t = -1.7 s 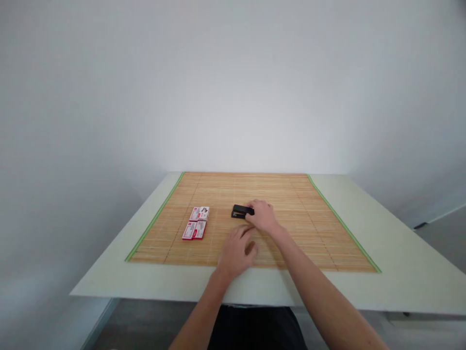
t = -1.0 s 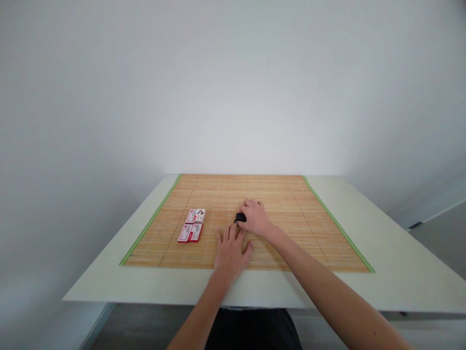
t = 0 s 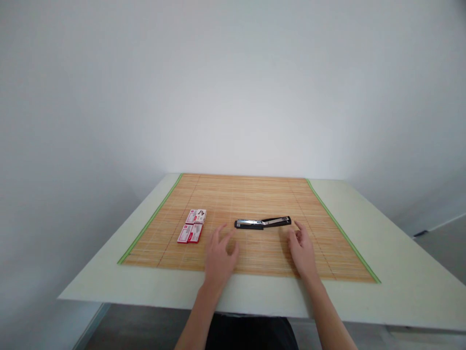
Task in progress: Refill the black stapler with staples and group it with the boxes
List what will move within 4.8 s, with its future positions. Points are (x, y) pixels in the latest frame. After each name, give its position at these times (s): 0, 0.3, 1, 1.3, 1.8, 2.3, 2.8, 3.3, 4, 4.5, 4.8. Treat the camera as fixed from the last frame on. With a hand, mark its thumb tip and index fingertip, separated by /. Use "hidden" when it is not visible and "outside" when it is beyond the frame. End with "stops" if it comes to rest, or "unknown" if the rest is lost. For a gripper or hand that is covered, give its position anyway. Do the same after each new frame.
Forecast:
black stapler: (262, 224) (262, 224) (262, 224) (262, 224) (262, 224) (262, 224) (262, 224) (262, 224) (262, 224) (261, 224) (261, 237)
red and white staple box: (195, 233) (196, 233) (250, 248) (253, 250) (256, 248) (244, 250) (242, 250) (251, 250) (256, 251) stops
silver strip of staples: hidden hidden hidden hidden hidden (249, 249) (247, 248) (261, 246) (253, 248) (249, 243) (248, 235)
left hand: (233, 242)/(233, 230) (199, 238)/(192, 229) (249, 254)/(255, 239) (250, 257)/(249, 228) (240, 256)/(240, 245) (240, 256)/(241, 245) (241, 256)/(241, 244) (241, 257)/(241, 245) (247, 257)/(247, 247) (243, 235)/(241, 225) (244, 245)/(244, 234)
right hand: (291, 230)/(294, 222) (292, 234)/(290, 227) (264, 246)/(259, 254) (268, 244)/(265, 249) (265, 256)/(261, 249) (249, 249)/(248, 249) (247, 250)/(248, 250) (266, 249)/(266, 248) (260, 257)/(258, 249) (252, 244)/(252, 242) (252, 235)/(251, 234)

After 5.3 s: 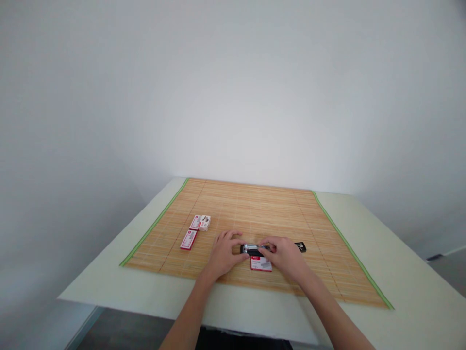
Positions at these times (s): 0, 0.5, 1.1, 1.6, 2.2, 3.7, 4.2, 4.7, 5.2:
red and white staple box: (189, 239) (189, 239) (189, 239) (189, 239) (189, 239) (189, 239) (189, 239) (191, 245) (250, 258)
left hand: (248, 256)/(248, 245) (248, 256)/(248, 245) (248, 256)/(248, 245) (248, 255)/(247, 244) (250, 252)/(251, 243) (256, 278)/(255, 253) (252, 281)/(248, 242) (190, 260)/(198, 234) (250, 274)/(252, 249)
right hand: (261, 250)/(260, 247) (274, 242)/(274, 238) (268, 244)/(268, 238) (253, 248)/(249, 242) (267, 239)/(265, 232) (269, 250)/(265, 260) (272, 250)/(267, 254) (272, 250)/(268, 260) (268, 252)/(265, 259)

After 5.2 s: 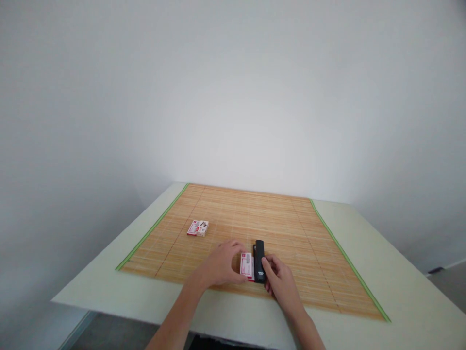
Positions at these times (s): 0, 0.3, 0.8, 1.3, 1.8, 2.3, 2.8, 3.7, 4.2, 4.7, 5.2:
black stapler: (259, 261) (259, 261) (259, 260) (260, 262) (259, 262) (259, 260) (259, 261) (260, 261) (260, 261) (304, 257) (318, 258)
red and white staple box: (194, 227) (194, 227) (194, 228) (188, 242) (248, 265) (250, 265) (250, 265) (253, 265) (252, 264) (297, 260) (310, 262)
small white box with black picture: (202, 227) (202, 227) (202, 227) (202, 227) (202, 227) (204, 225) (240, 238) (250, 245) (250, 245) (289, 244) (303, 244)
left hand: (246, 282)/(248, 256) (248, 284)/(252, 260) (206, 235)/(205, 224) (194, 249)/(194, 234) (248, 280)/(254, 255) (214, 227)/(214, 222) (240, 232)/(239, 232) (249, 253)/(246, 243) (249, 257)/(247, 247) (297, 264)/(284, 240) (303, 268)/(295, 241)
right hand: (264, 260)/(261, 267) (264, 259)/(260, 266) (263, 261)/(261, 265) (263, 262)/(261, 267) (262, 262)/(260, 265) (263, 262)/(261, 265) (263, 261)/(260, 265) (255, 283)/(262, 254) (254, 282)/(262, 254) (301, 278)/(302, 252) (315, 279)/(314, 255)

